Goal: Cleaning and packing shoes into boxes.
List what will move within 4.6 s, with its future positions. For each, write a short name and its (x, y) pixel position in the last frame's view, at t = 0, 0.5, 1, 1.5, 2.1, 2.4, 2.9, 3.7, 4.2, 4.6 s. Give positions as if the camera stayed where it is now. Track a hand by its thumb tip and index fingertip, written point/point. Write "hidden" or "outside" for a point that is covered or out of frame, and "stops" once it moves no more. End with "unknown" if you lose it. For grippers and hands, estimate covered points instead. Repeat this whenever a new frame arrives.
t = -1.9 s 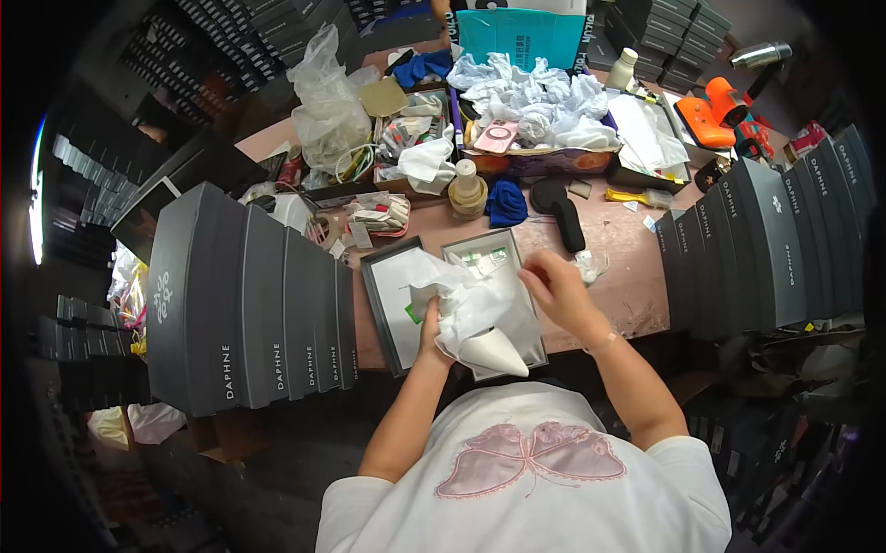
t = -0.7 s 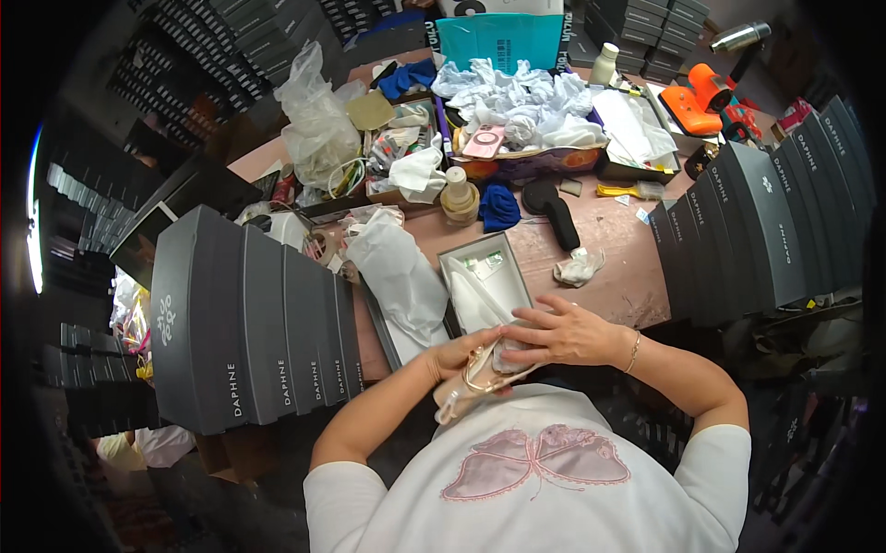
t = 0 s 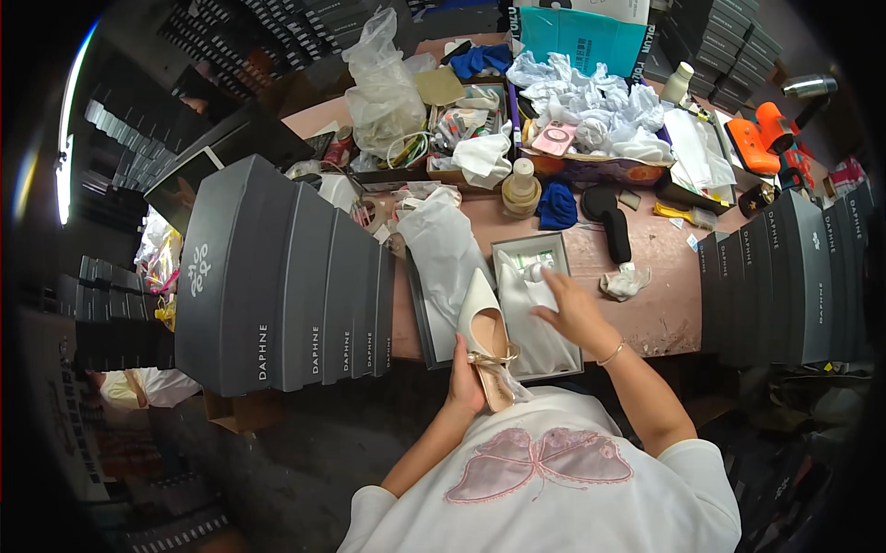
white slingback high-heel shoe: (487, 336) (482, 337) (484, 346) (488, 356) (486, 349) (495, 324) (485, 337) (500, 332) (428, 286) (428, 286)
white tissue wrapping sheet: (530, 321) (530, 321) (530, 321) (530, 321) (530, 321) (530, 321) (530, 321) (530, 321) (528, 299) (514, 302)
crumpled paper toe stuffing: (536, 272) (536, 275) (536, 275) (536, 275) (536, 275) (536, 275) (529, 266) (505, 320) hidden hidden
left hand: (456, 334)/(489, 327) (462, 299)/(487, 301) (464, 295)/(480, 291) (471, 292)/(489, 295) (467, 341)/(493, 330) (470, 338)/(505, 328) (489, 350)/(496, 338) (514, 362)/(504, 335) (452, 297)/(417, 279) (517, 349)/(496, 321)
right hand: (531, 311)/(537, 291) (467, 344)/(480, 335) (499, 376)/(489, 360) (470, 318)/(475, 320) (488, 369)/(492, 356) (497, 358)/(492, 329) (528, 280)/(532, 257) (504, 332)/(505, 281) (522, 342)/(536, 306) (515, 329)/(531, 292)

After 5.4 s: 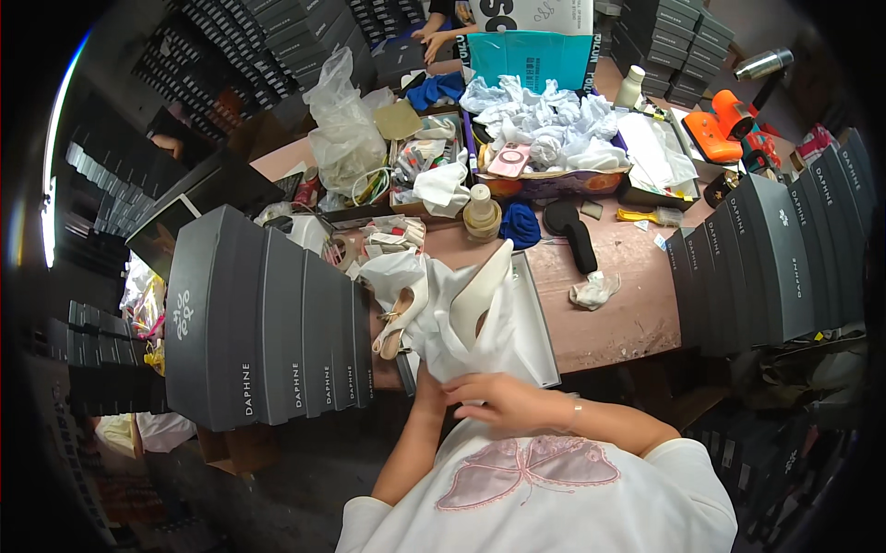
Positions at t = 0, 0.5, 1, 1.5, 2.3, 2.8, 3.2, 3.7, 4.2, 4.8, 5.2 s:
white slingback high-heel shoe: (478, 300) (511, 297) (547, 294) (584, 291) (475, 356) (478, 335) (488, 337) (475, 348) (491, 349) (486, 357) (484, 361)
white tissue wrapping sheet: (468, 332) (496, 369) (529, 339) (523, 316) (479, 408) (496, 402) (517, 396) (509, 393) (516, 407) stops
crumpled paper toe stuffing: hidden hidden hidden hidden (474, 348) (511, 307) stops
left hand: (438, 343)/(447, 330) (412, 343)/(431, 334) (432, 307)/(437, 302) (503, 366)/(499, 363) (480, 376)/(485, 355) (469, 358)/(479, 344) (463, 305)/(479, 307) (459, 296)/(483, 304) (470, 298)/(488, 299) (465, 302)/(478, 299) (462, 304)/(485, 302)
right hand: (467, 398)/(460, 389) (561, 365)/(547, 342) (592, 352)/(589, 332) (614, 315)/(619, 291) (491, 354)/(487, 349) (466, 351)/(469, 345) (476, 335)/(488, 341) (453, 343)/(464, 335) (489, 348)/(486, 339) (471, 337)/(476, 336) (476, 359)/(477, 356)

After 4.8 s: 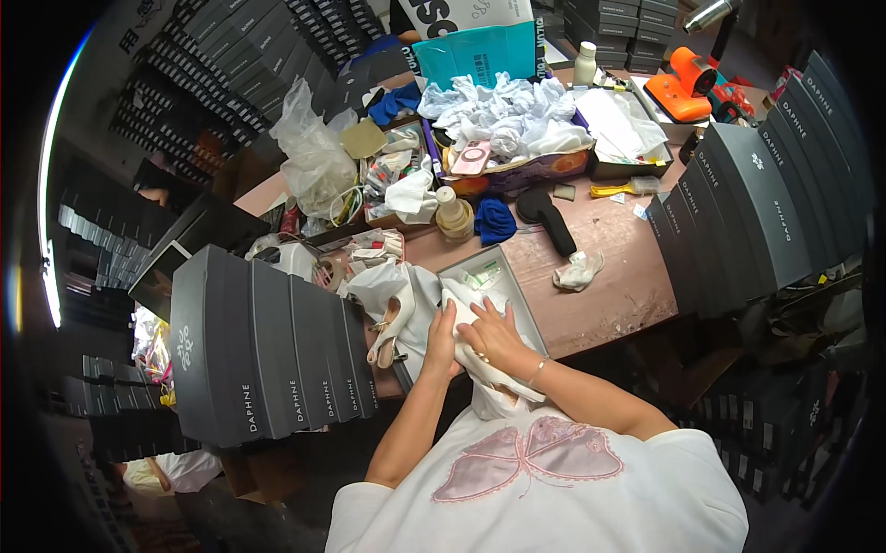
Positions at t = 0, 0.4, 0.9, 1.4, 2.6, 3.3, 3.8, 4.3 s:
white slingback high-heel shoe: (476, 353) (473, 357) (465, 356) (460, 360) (553, 273) (588, 262) (488, 311) (488, 321)
white tissue wrapping sheet: (496, 394) (499, 400) (515, 348) (507, 379) (526, 341) (483, 307) (483, 296) (483, 296)
left hand: (447, 302)/(462, 298) (443, 304)/(468, 299) (433, 318)/(458, 310) (456, 368)/(446, 349) (520, 373)/(515, 344) (492, 358)/(490, 352) (490, 325)/(518, 323) (504, 350)/(505, 343)
right hand: (457, 334)/(465, 334) (462, 355)/(466, 353) (447, 379)/(458, 364) (493, 308)/(485, 294) (552, 315)/(549, 297) (600, 288)/(583, 273) (510, 346)/(506, 324) (564, 283)/(567, 274)

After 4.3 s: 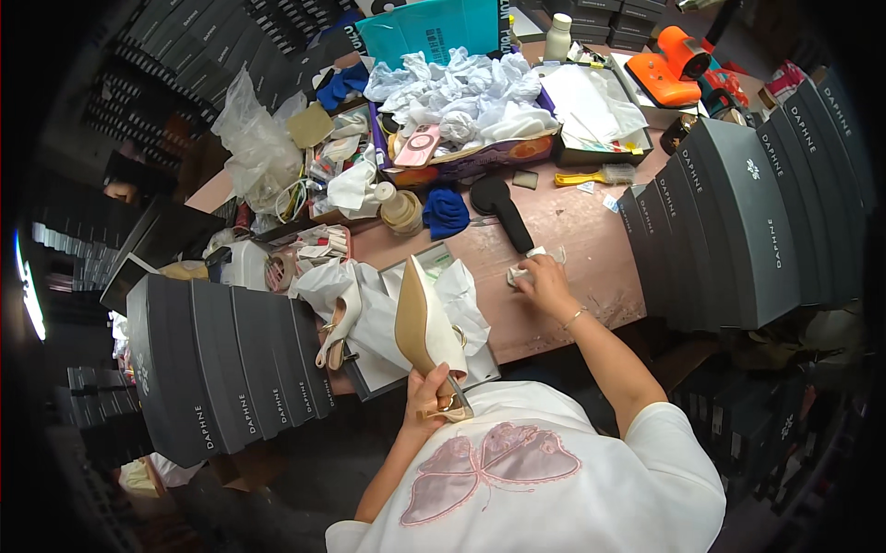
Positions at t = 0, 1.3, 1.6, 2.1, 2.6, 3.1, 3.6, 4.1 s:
white slingback high-heel shoe: (426, 333) (396, 341) (398, 339) (406, 335) (401, 336) (397, 334) (375, 330) (350, 319)
small stained cleaning rag: (533, 267) (396, 398) (401, 395) (433, 389) (434, 380) (429, 371) (457, 341) (383, 192)
left hand: (443, 366)/(446, 355) (366, 351)/(414, 348) (372, 355)/(420, 349) (379, 357)/(426, 345) (376, 355)/(424, 340) (374, 353)/(420, 343) (350, 353)/(394, 340) (330, 346)/(365, 323)
right hand: (518, 281)/(522, 271) (421, 411)/(404, 396) (423, 414)/(410, 398) (440, 413)/(425, 403) (436, 407)/(424, 398) (435, 403)/(422, 392) (456, 316)/(452, 315) (397, 194)/(389, 188)

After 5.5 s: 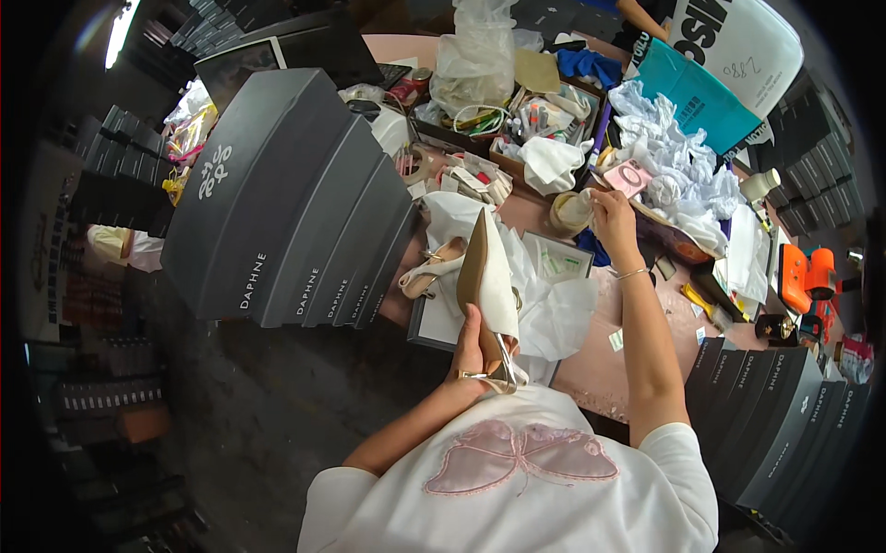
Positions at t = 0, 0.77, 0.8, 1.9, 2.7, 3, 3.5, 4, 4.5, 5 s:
white slingback high-heel shoe: (489, 290) (538, 305) (539, 306) (524, 298) (558, 302) (575, 321) (541, 312) (550, 315) (536, 301) (537, 277)
small stained cleaning rag: (586, 206) (530, 381) (528, 373) (522, 385) (559, 386) (559, 397) (582, 400) (534, 363) (507, 382) (533, 411)
left hand: (463, 303)/(504, 315) (510, 311)/(546, 323) (510, 311)/(546, 324) (495, 299)/(528, 317) (536, 314)/(553, 300) (548, 336)/(560, 324) (538, 334)/(540, 324) (538, 330)/(541, 326) (525, 309)/(532, 312) (520, 341)/(542, 304)
right hand: (592, 208)/(591, 198) (535, 398)/(532, 380) (535, 396)/(532, 378) (523, 403)/(523, 383) (575, 367)/(566, 361) (575, 371)/(566, 368) (603, 387)/(599, 381) (538, 382)/(541, 365) (517, 401)/(516, 384) (530, 416)/(533, 405)

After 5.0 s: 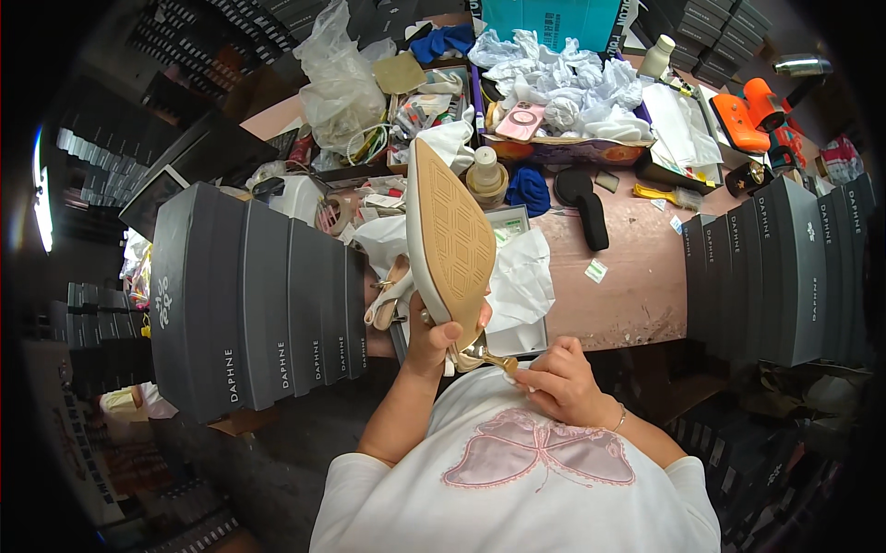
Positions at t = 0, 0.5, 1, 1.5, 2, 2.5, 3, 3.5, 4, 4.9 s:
white slingback high-heel shoe: (389, 290) (389, 290) (380, 257) (405, 267) (401, 269) (410, 272) (408, 266) (404, 268) (419, 275) (428, 277)
white slingback high-heel shoe: (450, 256) (501, 292) stops
small stained cleaning rag: (526, 379) (562, 340) (554, 337) (499, 353) (474, 337) (472, 342) (477, 358) (479, 362) (468, 359) (454, 357)
left hand: (459, 321)/(473, 277) (439, 297)/(423, 278) (393, 290)/(394, 286) (424, 299)/(449, 299) (418, 301)/(447, 296) (433, 305)/(450, 302) (408, 311)/(447, 302) (417, 292)/(436, 286) (417, 322)/(444, 295) (423, 320)/(456, 308)
right hand: (528, 385)/(521, 374) (570, 340)/(564, 330) (558, 335)/(554, 326) (502, 354)/(496, 341) (490, 354)/(473, 334) (478, 360)/(467, 336) (491, 366)/(475, 348) (492, 370)/(480, 356) (490, 377)/(476, 361) (470, 361)/(454, 346)

